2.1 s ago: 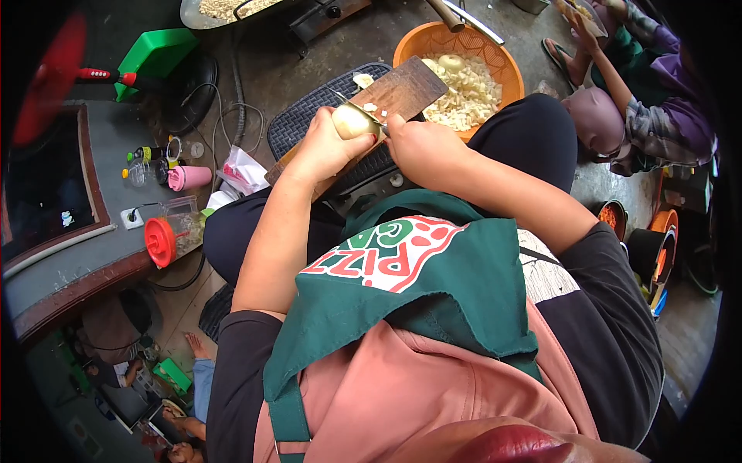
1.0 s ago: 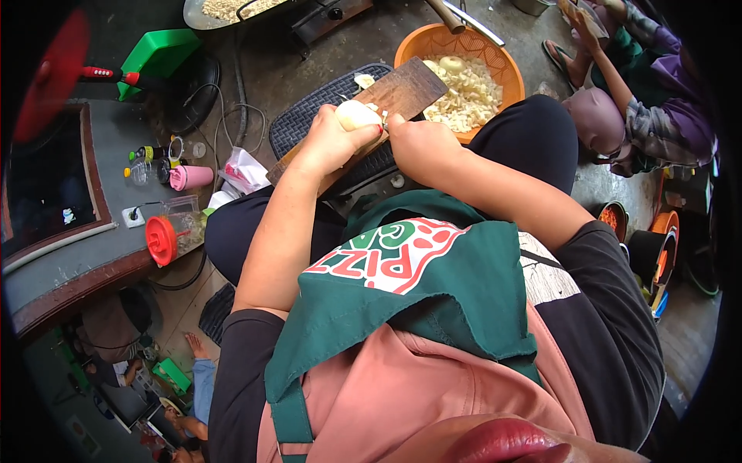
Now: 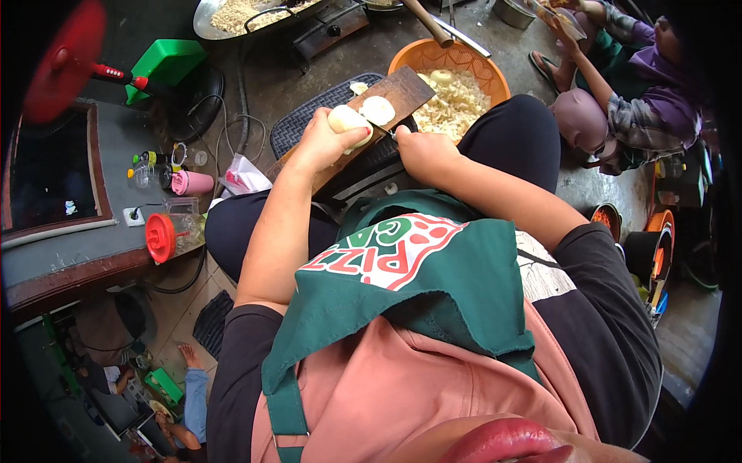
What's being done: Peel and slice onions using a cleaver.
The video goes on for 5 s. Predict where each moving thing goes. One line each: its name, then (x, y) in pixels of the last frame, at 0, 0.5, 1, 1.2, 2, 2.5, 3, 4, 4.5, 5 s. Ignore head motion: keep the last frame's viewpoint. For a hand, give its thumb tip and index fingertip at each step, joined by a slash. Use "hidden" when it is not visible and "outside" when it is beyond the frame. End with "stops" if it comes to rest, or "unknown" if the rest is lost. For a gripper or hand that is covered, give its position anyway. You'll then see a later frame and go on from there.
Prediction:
kitchen knife: (385, 131) (376, 75) (354, 46) (347, 53) (342, 60) (411, 26) (456, 42) (439, 41) (402, 8) (310, 6)
peeled onion: (349, 123) (335, 121) (298, 111) (310, 110) (325, 116) (348, 126) (363, 116) stops
round onion end slice: (378, 110) (379, 108) (365, 77) (362, 78) (357, 83) (417, 60) (455, 74) (450, 63) (399, 46) (316, 43)
white tissue: (246, 172) (246, 172) (246, 172) (246, 172) (246, 172) (246, 172) (246, 172) (260, 178) (217, 117) (309, 52)
left hand: (366, 131)/(332, 114) (336, 131)/(336, 103) (296, 107)/(299, 94) (310, 106)/(309, 95) (337, 116)/(317, 102) (354, 151)/(335, 111) (372, 136)/(340, 76) (275, 196)/(269, 190) (192, 118)/(195, 109) (307, 42)/(313, 34)
right hand: (407, 150)/(409, 141) (384, 106)/(399, 90) (364, 77)/(376, 67) (363, 76)/(371, 66) (356, 88)/(367, 79) (419, 61)/(429, 61) (459, 73)/(460, 75) (456, 62)/(458, 62) (402, 44)/(404, 40) (317, 50)/(332, 38)

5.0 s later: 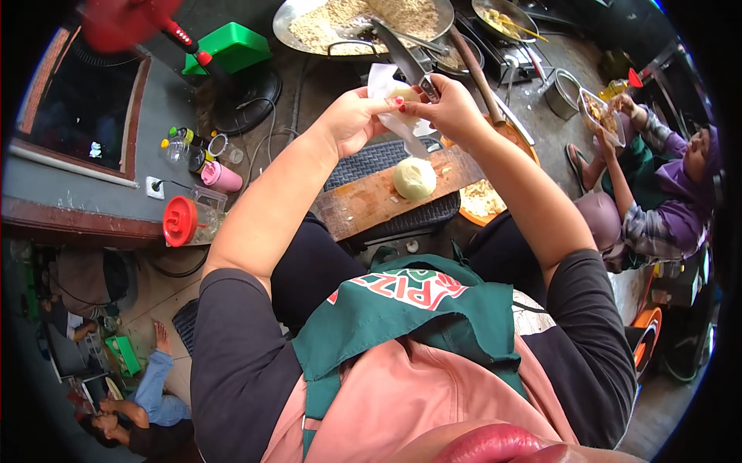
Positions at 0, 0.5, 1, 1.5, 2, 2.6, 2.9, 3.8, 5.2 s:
kitchen knife: (406, 60) (511, 69) (502, 66) (508, 111) (523, 110) (521, 100) (509, 95) (468, 116) (423, 168)
white tissue: (392, 104) (358, 140) (342, 165) (427, 147) hidden hidden hidden hidden hidden
wooden cutting board: (394, 192) (394, 192) (394, 192) (394, 192) (394, 192) (394, 192) (394, 192) (407, 172) (410, 173)
left hand: (395, 95)/(400, 87) (353, 140)/(356, 136) (341, 166)/(333, 155) (421, 155)/(426, 143) (425, 152)/(424, 147) (463, 120)/(469, 119) (486, 136)/(497, 124) (375, 197)/(380, 146) (415, 169)/(395, 165)
right hand: (401, 105)/(415, 98) (504, 94)/(505, 96) (497, 89)/(496, 93) (511, 133)/(516, 131) (525, 133)/(530, 133) (520, 124)/(526, 127) (512, 119)/(514, 120) (478, 147)/(487, 141) (446, 203)/(449, 199)

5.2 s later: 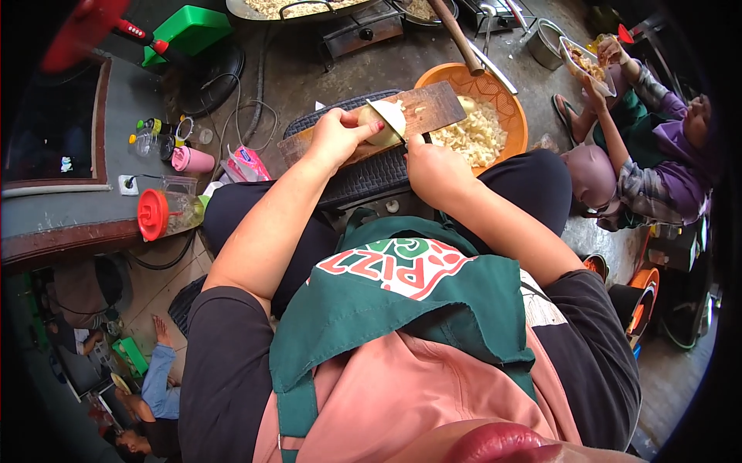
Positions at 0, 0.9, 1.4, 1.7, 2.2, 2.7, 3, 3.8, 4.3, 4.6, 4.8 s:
kitchen knife: (388, 123) (389, 123) (391, 124) (389, 123) (381, 130) (376, 129) (373, 115) (370, 128) (369, 120) (371, 126) (369, 128)
peeled onion: (381, 122) (375, 124) (353, 128) (361, 131) stops
left hand: (381, 125)/(360, 123) (389, 134)/(356, 106) (368, 140)/(339, 111) (370, 132)/(340, 111) (363, 125)/(345, 119) (368, 128)/(350, 123) (369, 125)/(344, 120) (363, 128)/(343, 125) (362, 125)/(346, 125) stops
right hand: (418, 158)/(420, 154) (402, 155)/(411, 149) (400, 151)/(411, 154) (402, 153)/(414, 148) (402, 162)/(414, 156) (391, 158)/(402, 151) (391, 146)/(403, 141) (393, 158)/(401, 152) (387, 150)/(399, 144) (392, 157)/(405, 151) (393, 157)/(404, 153)

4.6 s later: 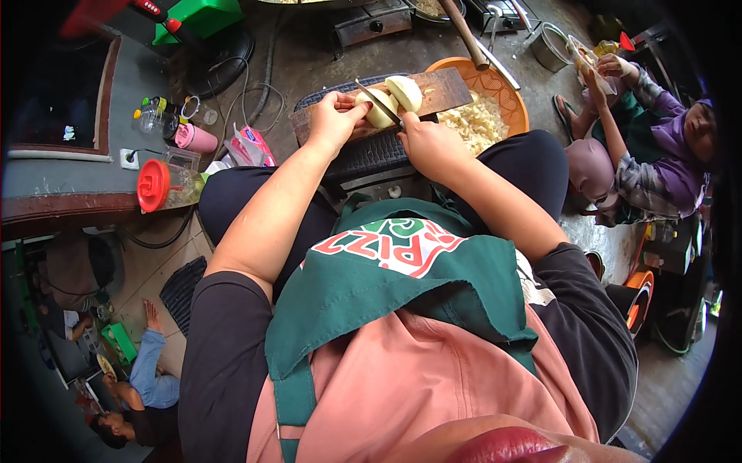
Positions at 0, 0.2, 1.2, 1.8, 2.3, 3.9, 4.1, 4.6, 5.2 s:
kitchen knife: (381, 104) (380, 106) (386, 99) (434, 61) (448, 59) (438, 104) (430, 100) stops
peeled onion: (377, 109) (377, 110) (377, 106) hidden hidden (391, 96) (402, 93) (402, 93) (408, 97)
onion half: (405, 93) (405, 93) (405, 93) (411, 92) (412, 87) (328, 115) stops
left hand: (369, 103)/(357, 103) (369, 104)/(356, 102) (369, 104)/(356, 104) (418, 110)/(411, 67) (411, 105)/(404, 79) (392, 112)/(393, 85) (411, 108)/(403, 76) (412, 108)/(389, 78) (407, 111)/(400, 83)
right hand: (401, 135)/(414, 130) (401, 135)/(413, 132) (396, 128)/(411, 124) (434, 95)/(441, 95) (442, 92)/(450, 96) (459, 129)/(460, 128) (447, 130)/(454, 127) (441, 128)/(450, 127) (442, 126)/(449, 130)

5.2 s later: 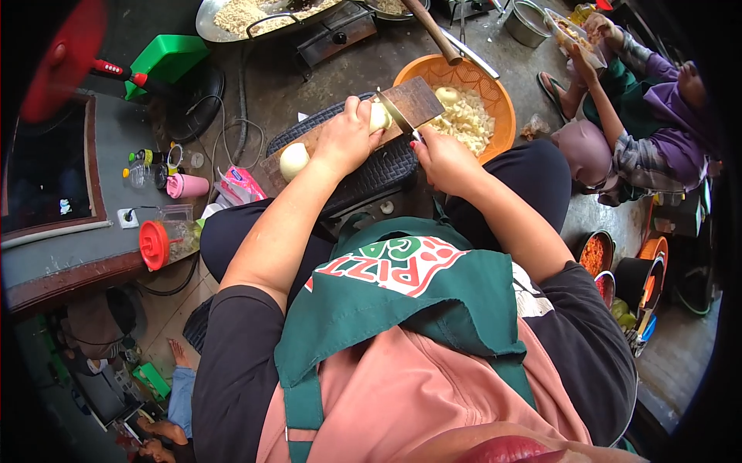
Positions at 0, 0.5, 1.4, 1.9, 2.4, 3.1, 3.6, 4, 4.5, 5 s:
kitchen knife: (399, 116) (393, 110) (437, 97) (406, 117) (404, 109) (401, 106) (390, 99) (428, 84) (408, 102) (408, 103)
peeled onion: (378, 116) (381, 119) (380, 112) (388, 108) stops
left hand: (380, 131)/(367, 103) (382, 134)/(370, 106) (383, 127)/(367, 102) (393, 115)/(380, 90) (392, 118)/(380, 96) (393, 118)/(382, 96) (391, 118)/(382, 97) (390, 116)/(382, 96) (388, 114)/(383, 92) (384, 108)/(380, 97)
right hand: (416, 144)/(425, 145) (409, 132)/(419, 139) (447, 124)/(456, 127) (422, 151)/(432, 149) (417, 141)/(428, 139) (415, 132)/(427, 134) (408, 136)/(413, 132) (434, 115)/(446, 116) (422, 136)/(433, 135) (420, 138)/(431, 135)

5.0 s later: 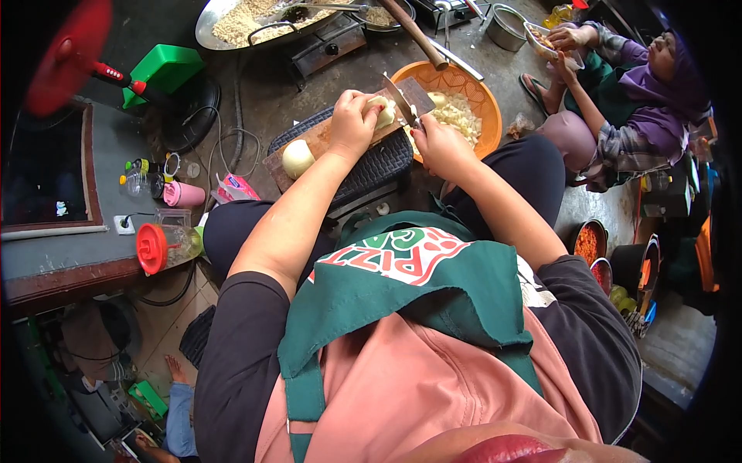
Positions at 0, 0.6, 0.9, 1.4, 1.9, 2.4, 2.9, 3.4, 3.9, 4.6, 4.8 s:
kitchen knife: (401, 102) (389, 109) (381, 115) (373, 111) (368, 109) (435, 93) (420, 99) (410, 103) (406, 106) (402, 102) (397, 96)
peeled onion: (381, 110) (374, 114) (366, 121) (360, 124) (349, 133) (346, 127) stops
small onion piece: hidden (354, 89) (339, 91) (320, 86) (316, 84) (404, 92) (400, 100) (397, 99) (393, 98) (395, 102) (397, 104)
left hand: (379, 107)/(375, 98) (356, 87)/(355, 90) (340, 89)/(343, 91) (321, 85)/(323, 86) (316, 82)/(319, 84) (400, 91)/(395, 90) (398, 99)/(392, 90) (390, 105)/(391, 103) (395, 109)/(394, 107) stops
right hand: (414, 133)/(424, 132) (399, 136)/(409, 138) (391, 143)/(401, 139) (383, 139)/(394, 138) (380, 139)/(392, 136) (442, 117)/(451, 118) (429, 126)/(436, 123) (423, 134)/(433, 131) (426, 137)/(429, 135) (419, 132)/(427, 128) (416, 127)/(418, 124)

